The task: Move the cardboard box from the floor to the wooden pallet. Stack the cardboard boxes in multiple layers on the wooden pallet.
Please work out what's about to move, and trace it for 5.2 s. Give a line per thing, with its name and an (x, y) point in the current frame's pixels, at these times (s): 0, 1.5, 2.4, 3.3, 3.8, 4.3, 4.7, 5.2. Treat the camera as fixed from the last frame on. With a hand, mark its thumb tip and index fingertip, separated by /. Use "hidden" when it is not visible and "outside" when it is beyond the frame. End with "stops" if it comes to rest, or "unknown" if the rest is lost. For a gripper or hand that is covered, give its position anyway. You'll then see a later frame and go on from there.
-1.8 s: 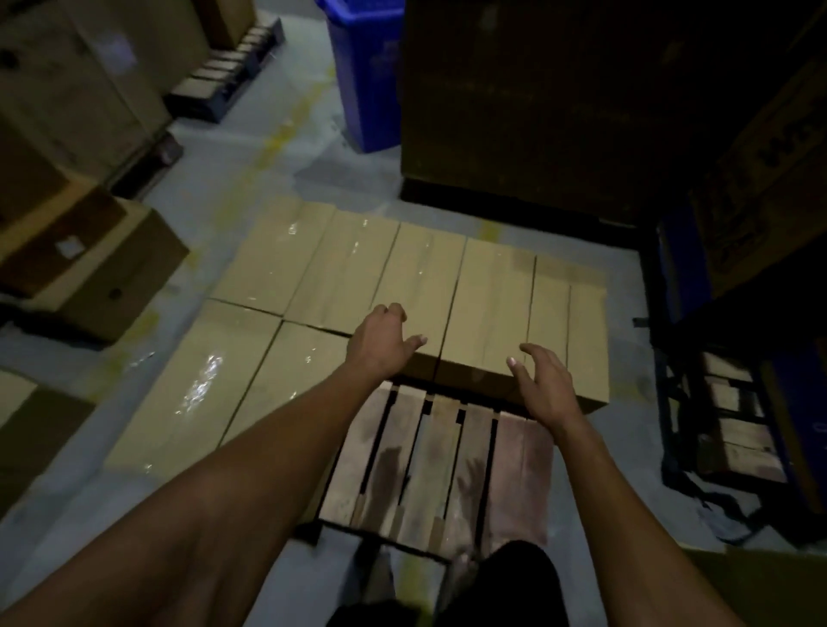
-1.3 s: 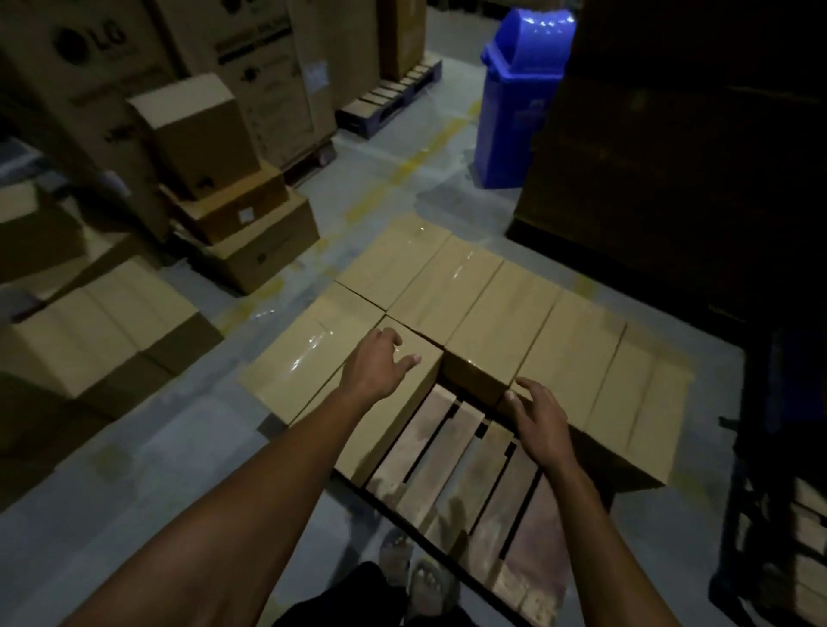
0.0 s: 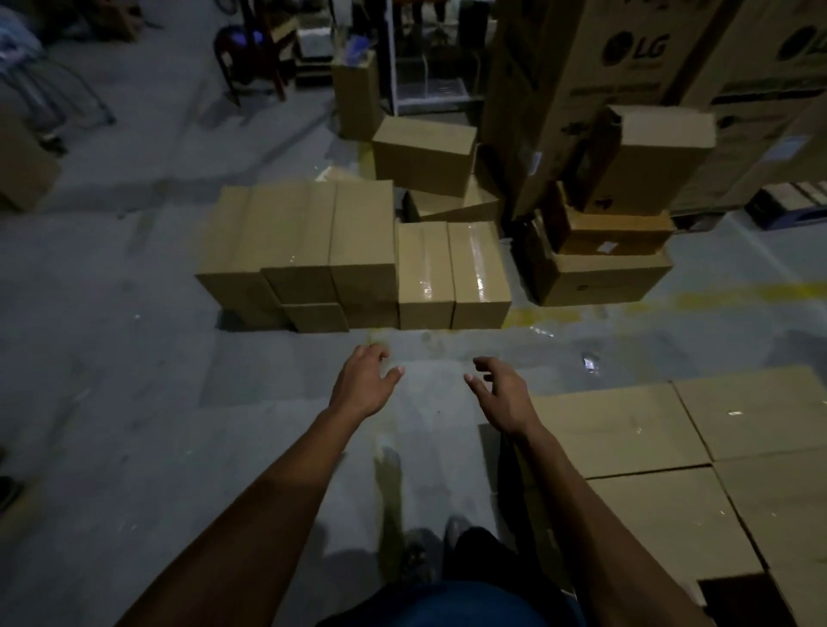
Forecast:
long taped cardboard box: (363, 235) (363, 235) (376, 234) (484, 197) (606, 286) (691, 390) (734, 440) (798, 546)
left hand: (401, 365)/(387, 356) (332, 206)/(325, 204) (354, 221)/(338, 206) (449, 169)/(445, 138) (567, 223)/(589, 194) (680, 297)/(726, 287) (754, 357)/(807, 347) outside
right hand: (467, 374)/(475, 359) (353, 208)/(362, 208) (385, 218)/(400, 214) (503, 190)/(526, 186) (623, 308)/(663, 316) (720, 422)/(753, 470) (777, 478)/(803, 556) outside

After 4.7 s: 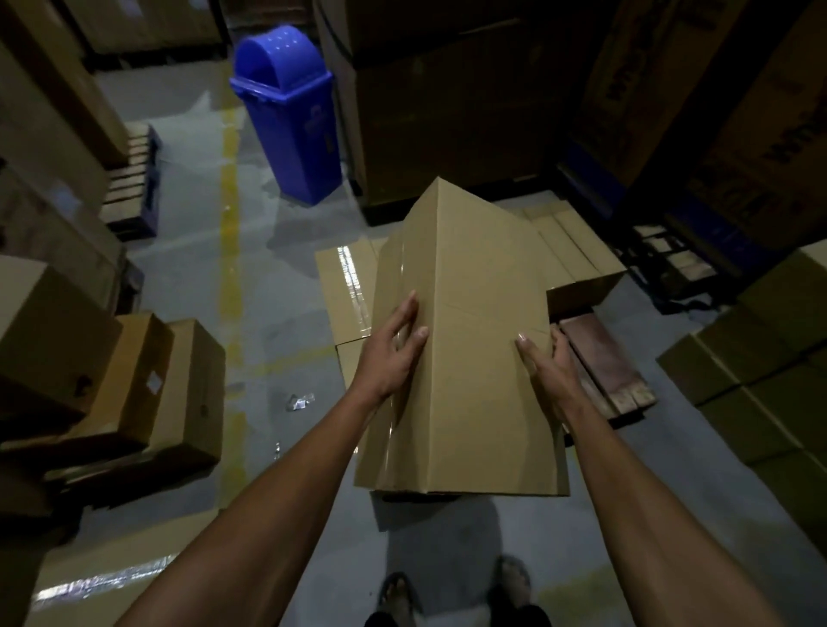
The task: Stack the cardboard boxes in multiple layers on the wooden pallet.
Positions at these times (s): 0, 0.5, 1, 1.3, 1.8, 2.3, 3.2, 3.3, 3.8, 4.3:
long taped cardboard box: (463, 343) (535, 316) (612, 279) (625, 266) (640, 273) (650, 311) (556, 362) (549, 364) (550, 367) (538, 362)
left hand: (428, 330)/(415, 292) (560, 283)/(484, 263) (632, 238)/(596, 230) (645, 223)/(615, 217) (670, 233)/(634, 231) (687, 279)/(651, 274) (593, 350)/(572, 341) (592, 360)/(572, 351) (549, 387)/(521, 384) (533, 380)/(508, 375)
right hand: (517, 336)/(544, 326) (597, 307)/(599, 303) (664, 273)/(661, 273) (670, 253)/(664, 260) (679, 256)/(669, 257) (678, 292)/(660, 299) (582, 347)/(569, 352) (576, 344)/(560, 355) (573, 362)/(571, 362) (565, 360)/(561, 353)

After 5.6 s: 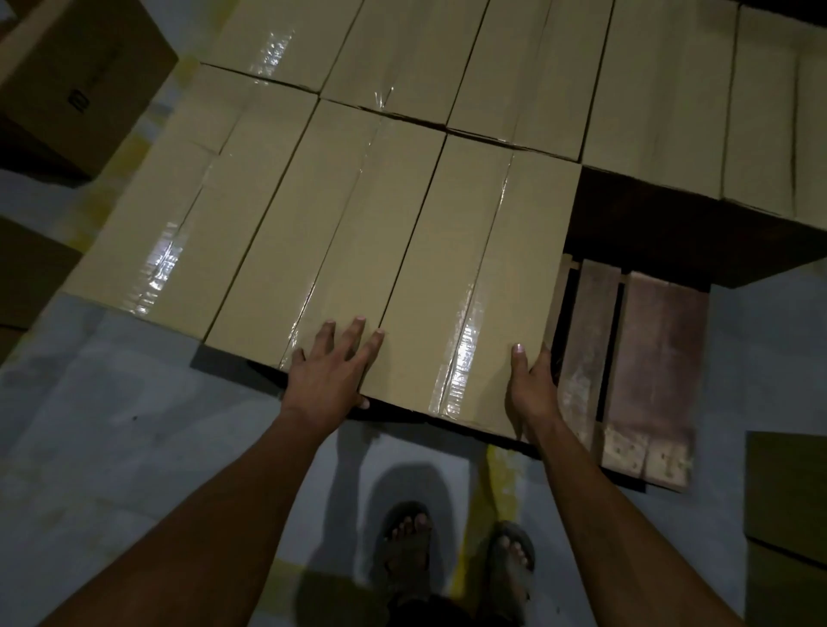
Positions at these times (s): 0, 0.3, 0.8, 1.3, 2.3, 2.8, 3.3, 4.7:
long taped cardboard box: (478, 278) (478, 281) (470, 255) stops
left hand: (368, 405)/(376, 323) (363, 412)/(376, 327) (343, 378)/(337, 308) unknown

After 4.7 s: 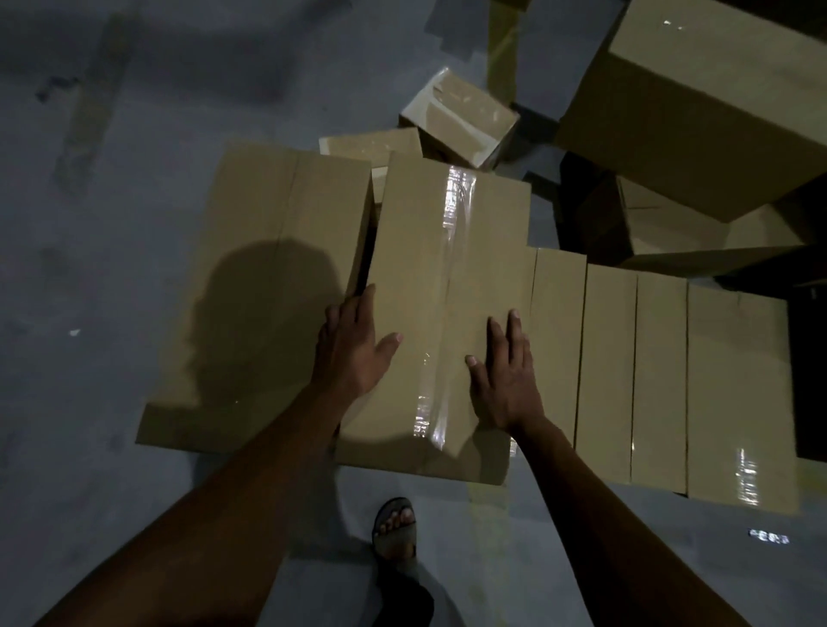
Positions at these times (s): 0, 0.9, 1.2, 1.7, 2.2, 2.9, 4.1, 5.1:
long taped cardboard box: (439, 317) (601, 353) outside hidden hidden hidden hidden outside
left hand: (397, 335)/(368, 287) (602, 374)/(562, 259) outside unknown
right hand: (472, 355)/(496, 317) (758, 428)/(804, 384) outside unknown

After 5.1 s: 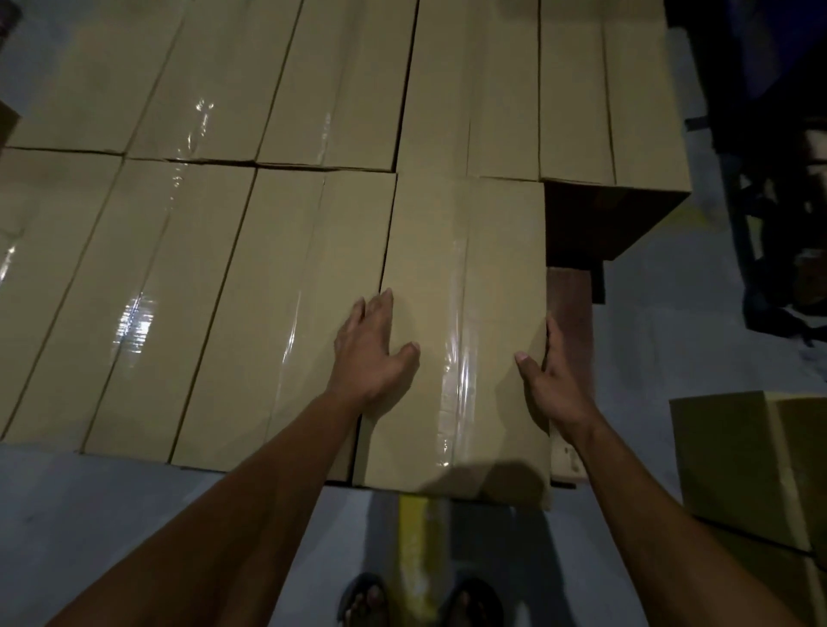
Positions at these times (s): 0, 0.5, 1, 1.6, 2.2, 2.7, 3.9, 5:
left hand: (416, 341)/(386, 287) (412, 491)/(384, 375) (371, 487)/(373, 393) (332, 474)/(358, 404) unknown
right hand: (517, 351)/(546, 310) (508, 360)/(542, 340) (508, 362)/(536, 341) (500, 410)/(527, 381) unknown

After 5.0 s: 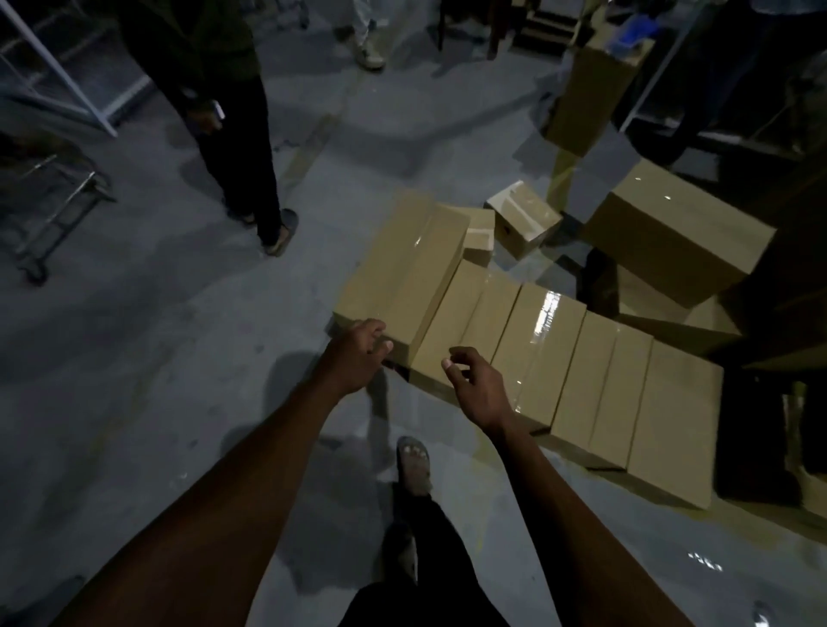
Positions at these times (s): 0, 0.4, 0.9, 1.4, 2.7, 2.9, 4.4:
long taped cardboard box: (402, 271) (402, 271) (402, 271) (407, 272) (570, 469) outside hidden
left hand: (388, 343)/(383, 328) (376, 273)/(371, 265) (374, 258)/(371, 247) (387, 268)/(381, 236) (531, 435)/(581, 367) (572, 623)/(655, 559) unknown
right hand: (447, 360)/(451, 353) (422, 277)/(429, 272) (411, 267)/(428, 259) (415, 272)/(436, 261) (589, 537)/(670, 560) outside unknown

